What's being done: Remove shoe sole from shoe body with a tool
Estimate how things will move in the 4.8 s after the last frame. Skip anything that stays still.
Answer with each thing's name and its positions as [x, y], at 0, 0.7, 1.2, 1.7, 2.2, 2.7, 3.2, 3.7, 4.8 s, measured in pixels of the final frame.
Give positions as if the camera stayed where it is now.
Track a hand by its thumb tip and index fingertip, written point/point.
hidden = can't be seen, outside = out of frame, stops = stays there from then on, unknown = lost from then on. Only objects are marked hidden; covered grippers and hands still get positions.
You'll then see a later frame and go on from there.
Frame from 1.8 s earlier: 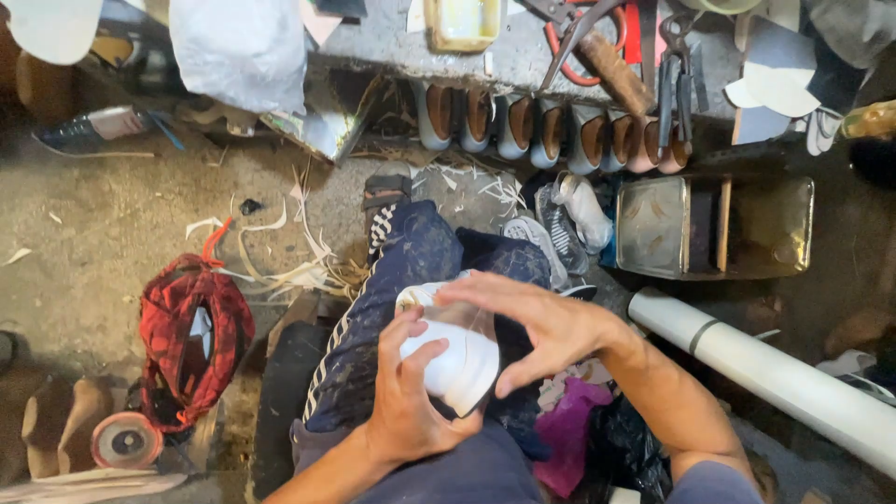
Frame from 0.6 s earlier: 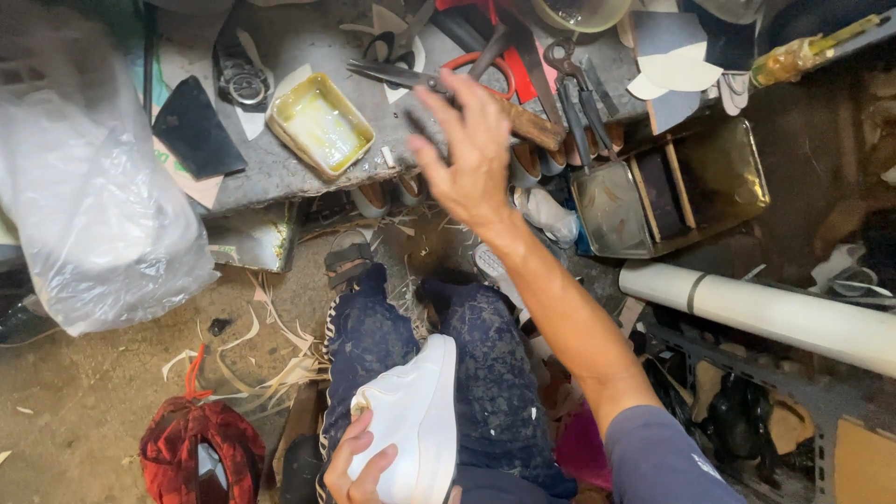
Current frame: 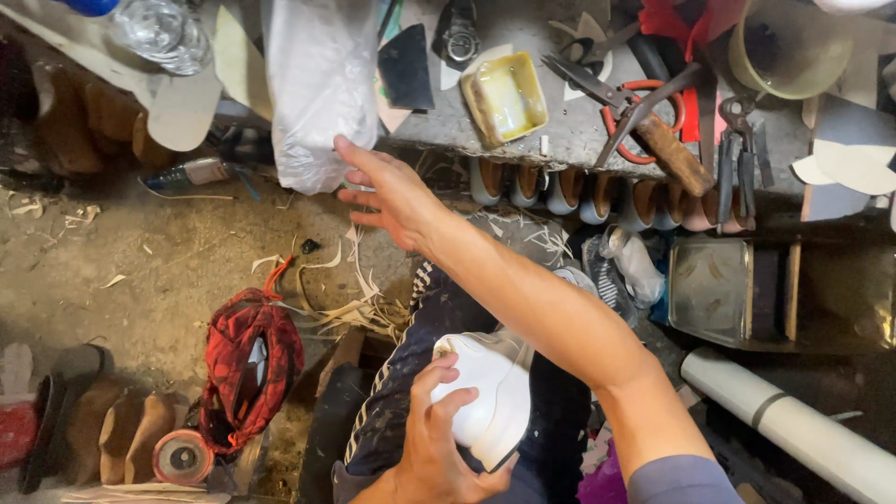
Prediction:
white strap sneaker: [487, 395] [447, 385] [448, 384] [450, 383] [478, 401] [495, 411] [487, 410] [481, 410] [467, 405]
thin yellow stick tool: hidden [338, 118] [335, 119] [409, 197] [643, 424] [613, 501] outside outside [520, 469]
left hand: [510, 452]/[469, 393] [472, 448]/[426, 388] [476, 444]/[429, 385] [475, 445]/[430, 382] [504, 449]/[466, 397] [523, 465]/[488, 407] [519, 476]/[488, 408] [512, 487]/[489, 413] outside/[462, 435]
right hand: [343, 143]/[343, 154] [306, 226]/[308, 229] [353, 133]/[363, 127] [439, 210]/[442, 208] [596, 426]/[601, 415] [591, 481]/[597, 479] outside/[526, 482] outside/[512, 483] [512, 468]/[502, 470]

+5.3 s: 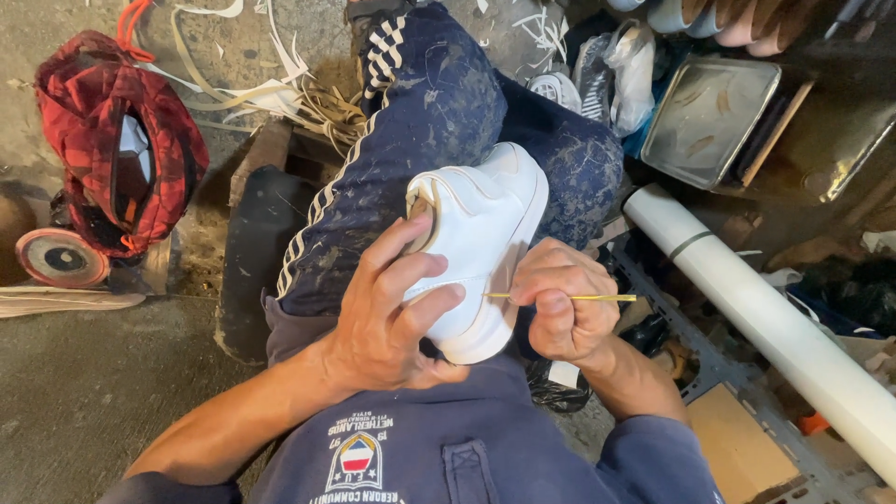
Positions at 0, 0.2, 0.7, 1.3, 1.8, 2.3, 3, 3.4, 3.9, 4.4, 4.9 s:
white strap sneaker: [479, 245] [482, 243] [457, 244] [451, 238] [457, 227] [454, 227] [460, 226] [462, 225] [452, 227] [459, 223] [460, 224]
thin yellow stick tool: [560, 297] [562, 289] [525, 251] [507, 240] [526, 310] [500, 297] [532, 280] [543, 271] [537, 215] [566, 267] [586, 250]
left hand: [464, 373]/[454, 293] [463, 374]/[451, 294] [416, 367]/[412, 291] [420, 311]/[463, 317] [415, 314]/[461, 301] [415, 314]/[462, 296] [412, 313]/[457, 302] [414, 319]/[457, 300] [404, 313]/[442, 298] [397, 313]/[436, 298] [405, 310]/[438, 299]
right hand: [548, 288]/[519, 291] [552, 283]/[521, 288] [485, 317]/[501, 225] [474, 285]/[478, 219] [523, 314]/[490, 301] [495, 290]/[469, 289] [533, 276]/[508, 270] [543, 268]/[519, 262] [514, 228]/[515, 197] [573, 269]/[541, 261] [595, 242]/[558, 241]

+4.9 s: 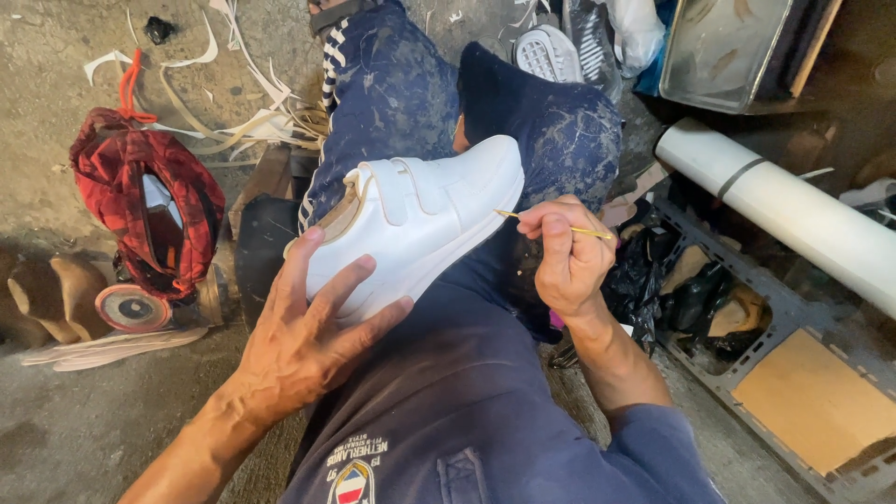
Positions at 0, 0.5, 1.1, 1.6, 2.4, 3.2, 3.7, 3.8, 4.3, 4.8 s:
white strap sneaker: [413, 224] [412, 223] [410, 222] [411, 221] [401, 226] [541, 261] [543, 283] [541, 284] [549, 283] [544, 275]
thin yellow stick tool: [553, 224] [518, 248] [525, 244] [544, 234] [509, 149] [646, 303] [632, 320] [627, 316] [672, 481] [644, 472]
left hand: [375, 320]/[401, 305] [376, 316]/[401, 305] [374, 317]/[402, 305] [375, 319]/[401, 305] [342, 316]/[368, 304] [551, 349]/[558, 296] [548, 387]/[534, 304] [560, 385]/[542, 316] [600, 396]/[611, 309] [611, 399]/[638, 311]
right hand: [557, 215]/[525, 220] [526, 245]/[499, 244] [529, 244]/[507, 238] [550, 230]/[521, 228] [528, 207]/[491, 152] [552, 353]/[607, 300] [559, 369]/[595, 321] [556, 370]/[594, 318] [647, 485]/[639, 449] [616, 472]/[615, 426]

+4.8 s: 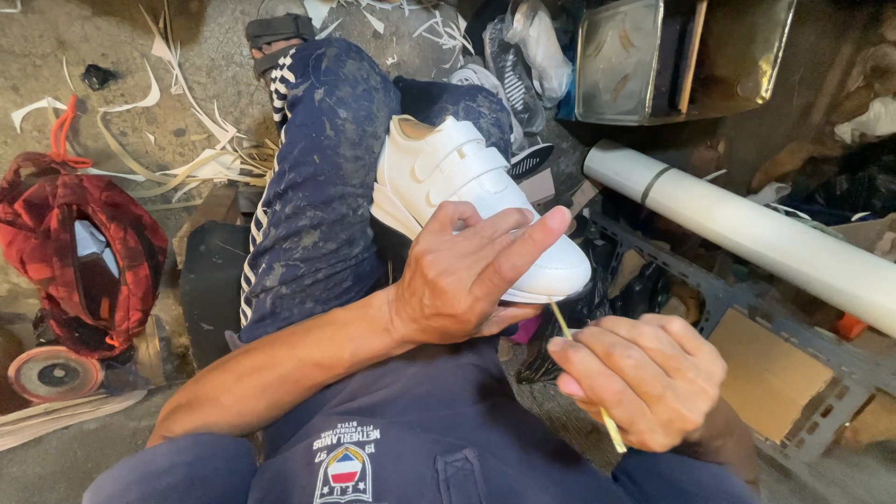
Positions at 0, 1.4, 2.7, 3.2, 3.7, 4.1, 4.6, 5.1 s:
white strap sneaker: [473, 203] [507, 213] [475, 215] [362, 204] [450, 122] [419, 114] [440, 84] [460, 87]
thin yellow stick tool: [587, 375] [623, 353] [505, 171] [425, 113] [389, 120] [475, 47] [553, 26] [572, 91]
left hand: [547, 311]/[554, 218] [505, 324]/[476, 218] [463, 318]/[441, 254] [256, 290]/[228, 221] [419, 257]/[407, 236] [423, 135]/outside [431, 106]/[499, 39] [451, 114]/[514, 49]
right hand: [563, 378]/[557, 343] [637, 364]/[579, 329] [462, 213]/[504, 145] [435, 237]/[423, 115] [455, 144]/[383, 126] [462, 80]/[452, 47] [497, 90]/outside [576, 78]/[536, 75]

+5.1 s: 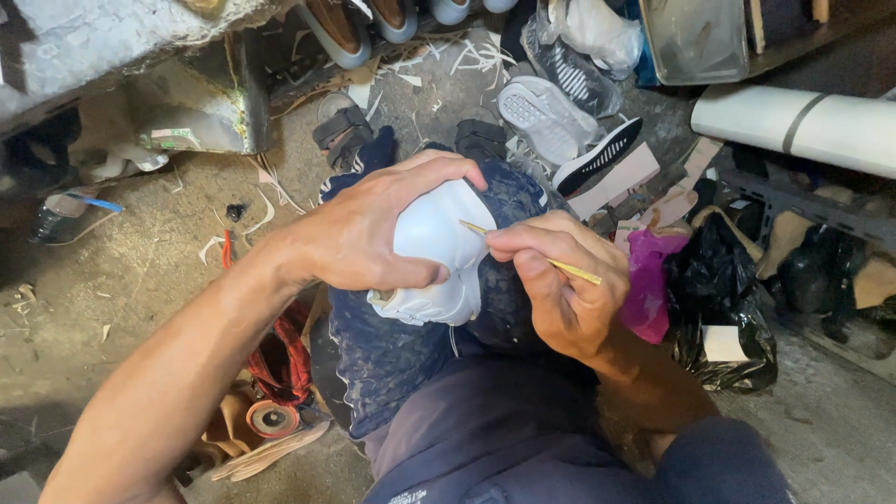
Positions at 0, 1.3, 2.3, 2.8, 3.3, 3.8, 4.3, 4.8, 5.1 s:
white strap sneaker: [437, 249] [492, 288] [476, 262] [480, 263] [478, 256] [477, 252] [463, 249] stops
thin yellow stick tool: [532, 252] [627, 264] [612, 281] [549, 297] [554, 290] [546, 281] [526, 289] [525, 279] [525, 276]
left hand: [436, 277]/[483, 189] [479, 341]/[517, 202] [462, 311]/[520, 241] [467, 315]/[528, 248] [463, 306]/[523, 235] [474, 297]/[521, 226] [462, 273]/[512, 203] [463, 265]/[508, 195] [463, 264]/[506, 191]
right hand: [526, 248]/[495, 237] [647, 271]/[608, 256] [621, 290]/[572, 269] [545, 294]/[519, 285] [552, 283]/[525, 278] [546, 279]/[516, 266] [526, 294]/[504, 275] [528, 282]/[502, 262] [529, 280]/[502, 260]

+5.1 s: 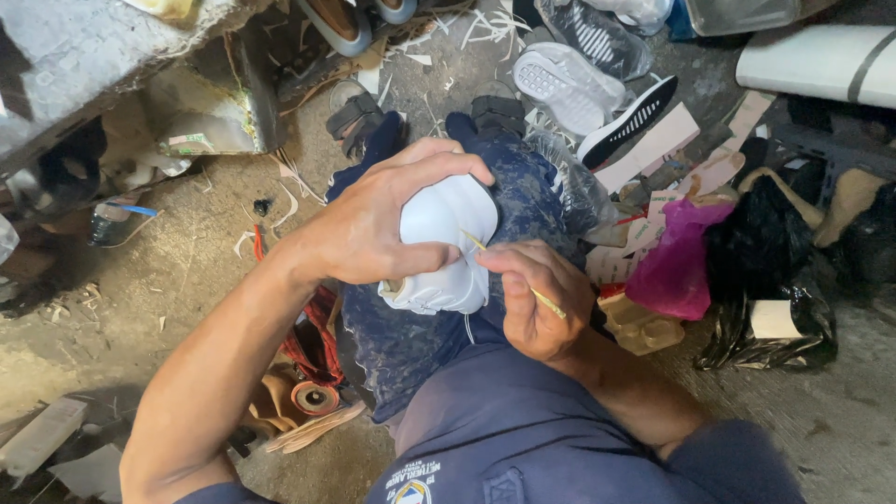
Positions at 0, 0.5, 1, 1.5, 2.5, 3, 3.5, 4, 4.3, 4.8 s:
white strap sneaker: [442, 242] [441, 240] [440, 235] [436, 235] [446, 229] [469, 229] [467, 220] [473, 214] stops
thin yellow stick tool: [512, 273] [508, 278] [542, 256] [509, 267] [551, 273] [555, 258] [570, 280] [544, 245] [554, 259] [558, 294]
left hand: [449, 262]/[490, 183] [447, 248]/[484, 173] [439, 233]/[477, 161] [436, 227]/[472, 157] [441, 227]/[483, 153] [465, 214]/[503, 144] [462, 202]/[490, 131] [470, 199]/[493, 131] stops
right hand: [515, 278]/[489, 256] [511, 283]/[487, 267] [535, 258]/[521, 240] [506, 268]/[483, 255] [549, 287]/[522, 275] [553, 262]/[525, 263] [574, 278]/[557, 266] [546, 248]/[527, 241] [553, 258]/[532, 254] [568, 293]/[549, 292]

